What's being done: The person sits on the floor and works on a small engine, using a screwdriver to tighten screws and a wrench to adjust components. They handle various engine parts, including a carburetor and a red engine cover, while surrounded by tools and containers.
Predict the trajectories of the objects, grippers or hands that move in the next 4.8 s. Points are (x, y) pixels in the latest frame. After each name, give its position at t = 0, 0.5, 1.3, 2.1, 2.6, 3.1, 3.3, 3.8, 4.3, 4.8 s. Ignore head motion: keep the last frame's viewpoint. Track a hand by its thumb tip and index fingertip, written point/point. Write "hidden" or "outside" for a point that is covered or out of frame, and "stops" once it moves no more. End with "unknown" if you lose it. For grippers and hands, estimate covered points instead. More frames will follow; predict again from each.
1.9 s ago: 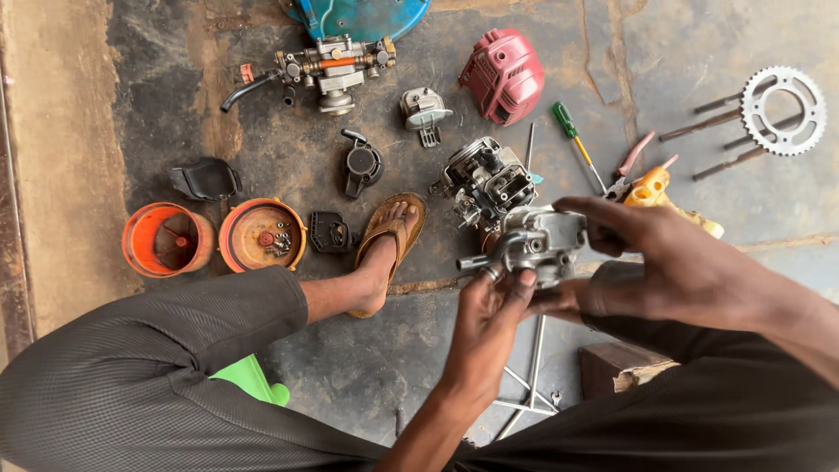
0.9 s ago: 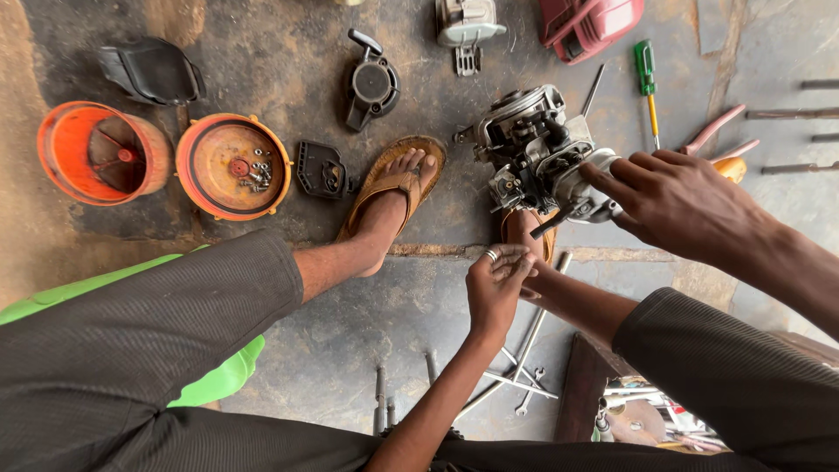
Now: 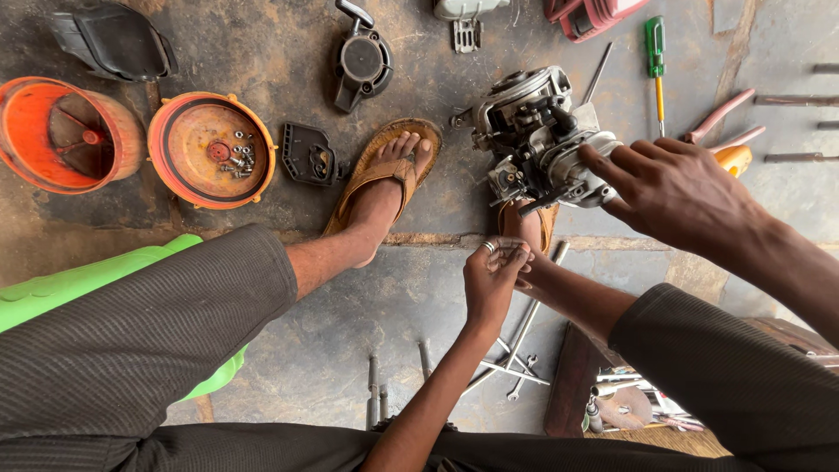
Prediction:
silver metal valve cover: (581, 170) (575, 168) (578, 165) (577, 173) (573, 175) (599, 171) (606, 175) (600, 176) (602, 170) (611, 166)
left hand: (525, 248)/(526, 248) (527, 247)/(525, 240) (550, 179)/(539, 160) (542, 168)/(529, 155) (539, 167)/(528, 155) (621, 204)/(628, 155) (633, 201)/(639, 152) (611, 192)/(606, 182) (583, 186)/(589, 167) (585, 184)/(593, 164)
right hand: (606, 207)/(579, 148) (606, 200)/(576, 150) (589, 216)/(565, 156) (594, 202)/(585, 164) (595, 202)/(594, 152) (614, 187)/(584, 141) (619, 163)/(578, 145) (622, 156)/(584, 160) (635, 177)/(634, 169) (567, 165)/(555, 157)

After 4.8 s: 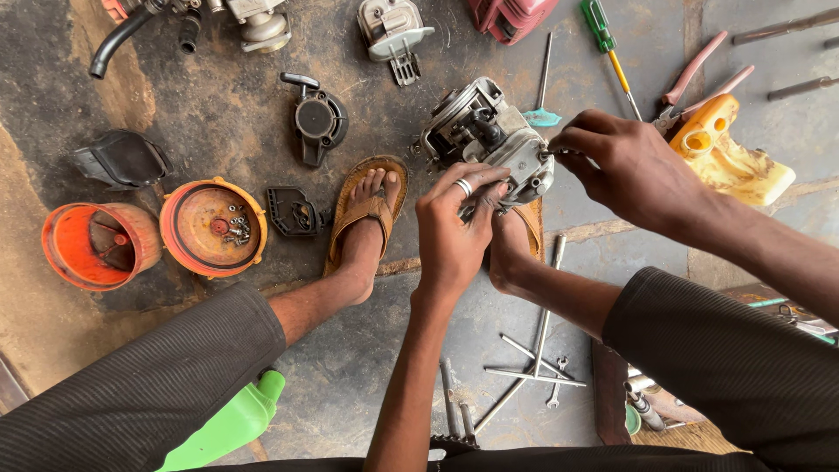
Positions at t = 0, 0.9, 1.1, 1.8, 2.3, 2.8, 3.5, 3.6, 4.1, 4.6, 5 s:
silver metal valve cover: (520, 167) (518, 166) (516, 164) (519, 164) (523, 162) (524, 166) (528, 153) (525, 149) (524, 143) (523, 159) (529, 171)
small engine block: (475, 128) (474, 130) (472, 129) (473, 127) (475, 126) (476, 129) (478, 116) (476, 107) (474, 104) (471, 127) (477, 145)
teal T-handle hex key: (541, 100) (541, 100) (541, 100) (541, 100) (541, 100) (541, 100) (541, 100) (541, 100) (590, 80) (655, 165) (579, 193)
left hand: (502, 188)/(504, 169) (496, 202)/(504, 185) (494, 203)/(508, 184) (523, 197)/(510, 185) (525, 192)/(508, 183) (535, 200)/(512, 181) (529, 183)/(511, 178) (523, 175)/(509, 172) (527, 174)/(511, 168) (526, 178)/(508, 174) (543, 206)/(546, 179)
right hand: (500, 168)/(494, 161) (482, 207)/(470, 208) (484, 205)/(470, 206) (477, 195)/(461, 199) (476, 200)/(460, 205) (471, 205)/(460, 208) (476, 201)/(465, 195) (480, 190)/(473, 169) (583, 112)/(590, 89) (664, 187)/(650, 146) (596, 215)/(580, 174)

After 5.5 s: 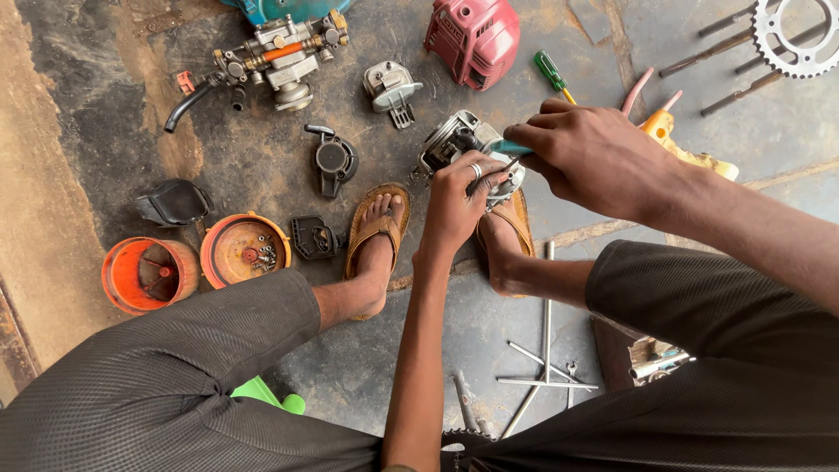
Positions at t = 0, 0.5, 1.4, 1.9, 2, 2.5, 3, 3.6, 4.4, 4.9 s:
silver metal valve cover: (502, 178) (502, 172) (483, 193) (491, 187) (488, 186) (489, 187) (486, 187) (495, 168) (502, 168) (506, 167)
small engine block: (459, 149) (468, 149) (470, 143) (475, 143) (476, 140) (472, 143) (468, 141) (469, 142) stops
teal T-handle hex key: (509, 151) (527, 156) (521, 156) (533, 183) (525, 152) (561, 181) (525, 185) (542, 152) (540, 191) (540, 172)
right hand: (523, 165)/(508, 136) (541, 174)/(564, 171) (514, 173)/(503, 159) (531, 169)/(536, 157) (528, 172)/(540, 168) (523, 171)/(492, 147) (529, 164)/(536, 153) (546, 176)/(493, 153) (544, 171)/(561, 155) (562, 168)/(507, 144)

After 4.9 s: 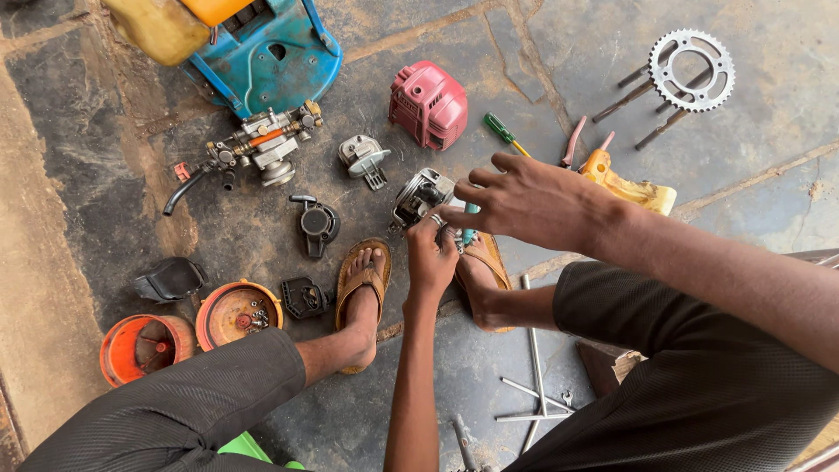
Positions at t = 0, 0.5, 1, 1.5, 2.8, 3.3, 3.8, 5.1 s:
silver metal valve cover: (458, 220) (437, 230) hidden hidden hidden (454, 217) (445, 220) (445, 220)
small engine block: (425, 202) (417, 201) (418, 209) (427, 184) (424, 194) (418, 202) (420, 218) (438, 218)
teal T-handle hex key: (468, 222) hidden hidden hidden hidden (458, 216) (441, 216) (482, 246)
left hand: (450, 228)/(458, 213) (439, 233)/(431, 213) (440, 219)/(432, 205) (466, 213)/(457, 200) (439, 227)/(434, 211) (452, 230)/(453, 222) (427, 196)/(424, 180) (461, 185)/(451, 180)
right hand: (496, 215)/(446, 201) (463, 228)/(468, 230) (442, 235)/(439, 235) (430, 217)/(436, 210) (476, 217)/(480, 213) (498, 213)/(425, 220) (486, 220)/(460, 231) (476, 279)/(468, 276)

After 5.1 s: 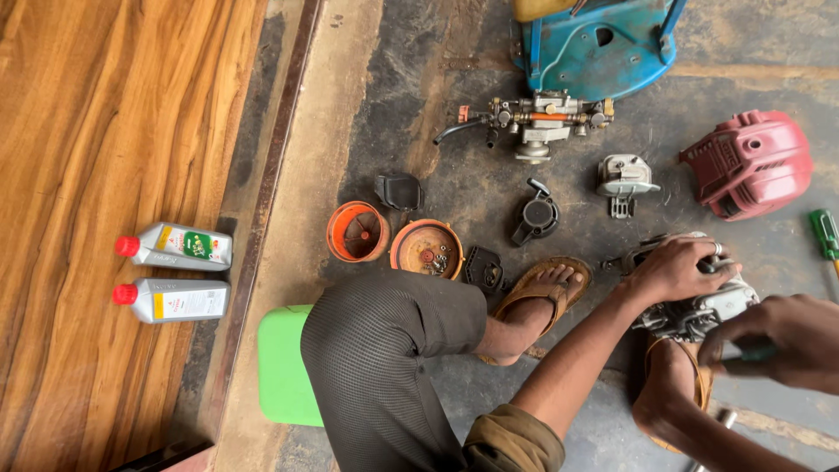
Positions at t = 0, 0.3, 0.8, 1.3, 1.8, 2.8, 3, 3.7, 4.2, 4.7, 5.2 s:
small engine block: (679, 286) (678, 286) (669, 288) (673, 284) (674, 285) (684, 273) (678, 279) (668, 278) stops
teal T-handle hex key: (747, 349) (732, 331) (738, 324) (752, 332) (782, 309) (815, 340) (811, 339) outside outside outside (836, 307)
left hand: (736, 271)/(722, 259) (724, 273)/(709, 265) (726, 277)/(707, 270) (730, 274)/(711, 271) (726, 268)/(705, 273) (732, 256)/(715, 252) (736, 258)/(719, 254) (715, 266)/(690, 251) (722, 264)/(709, 259) stops
right hand: (717, 375)/(703, 365) (706, 334)/(692, 323) (719, 353)/(684, 337) (720, 353)/(697, 344) (757, 302)/(782, 276) (781, 280)/(809, 286) (772, 293)/(786, 254) (765, 297)/(744, 284) outside outside/(828, 283) outside/(823, 276)

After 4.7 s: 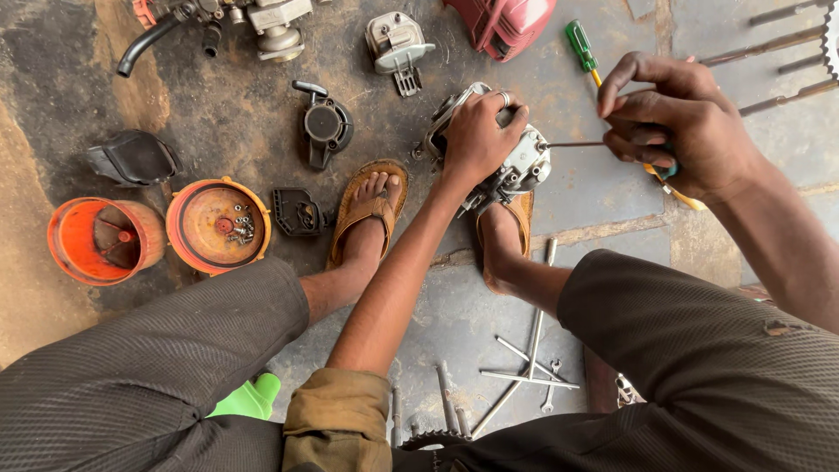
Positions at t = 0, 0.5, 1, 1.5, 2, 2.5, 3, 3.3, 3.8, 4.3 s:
small engine block: (481, 142) (481, 143) (486, 142) (491, 148) (491, 146) (499, 148) (505, 152) stops
teal T-handle hex key: (629, 146) (623, 137) (605, 128) (614, 147) (614, 136) (636, 140) (628, 154) (632, 137) (608, 140) (608, 134)
left hand: (525, 109)/(518, 108) (527, 110)/(520, 110) (523, 109)/(524, 112) (524, 111)/(524, 109) (525, 110)/(516, 101) (535, 118)/(526, 92) (622, 163)/(620, 151) (609, 143)/(603, 141) (624, 158)/(623, 144) (603, 135)/(609, 127)
right hand: (621, 106)/(611, 114) (627, 117)/(606, 105) (644, 88)/(646, 97) (622, 133)/(622, 123) (617, 148)/(626, 129) (624, 168)/(634, 134) (653, 142)/(659, 172) (711, 141)/(699, 118) (655, 157)/(664, 133) (704, 151)/(624, 120)

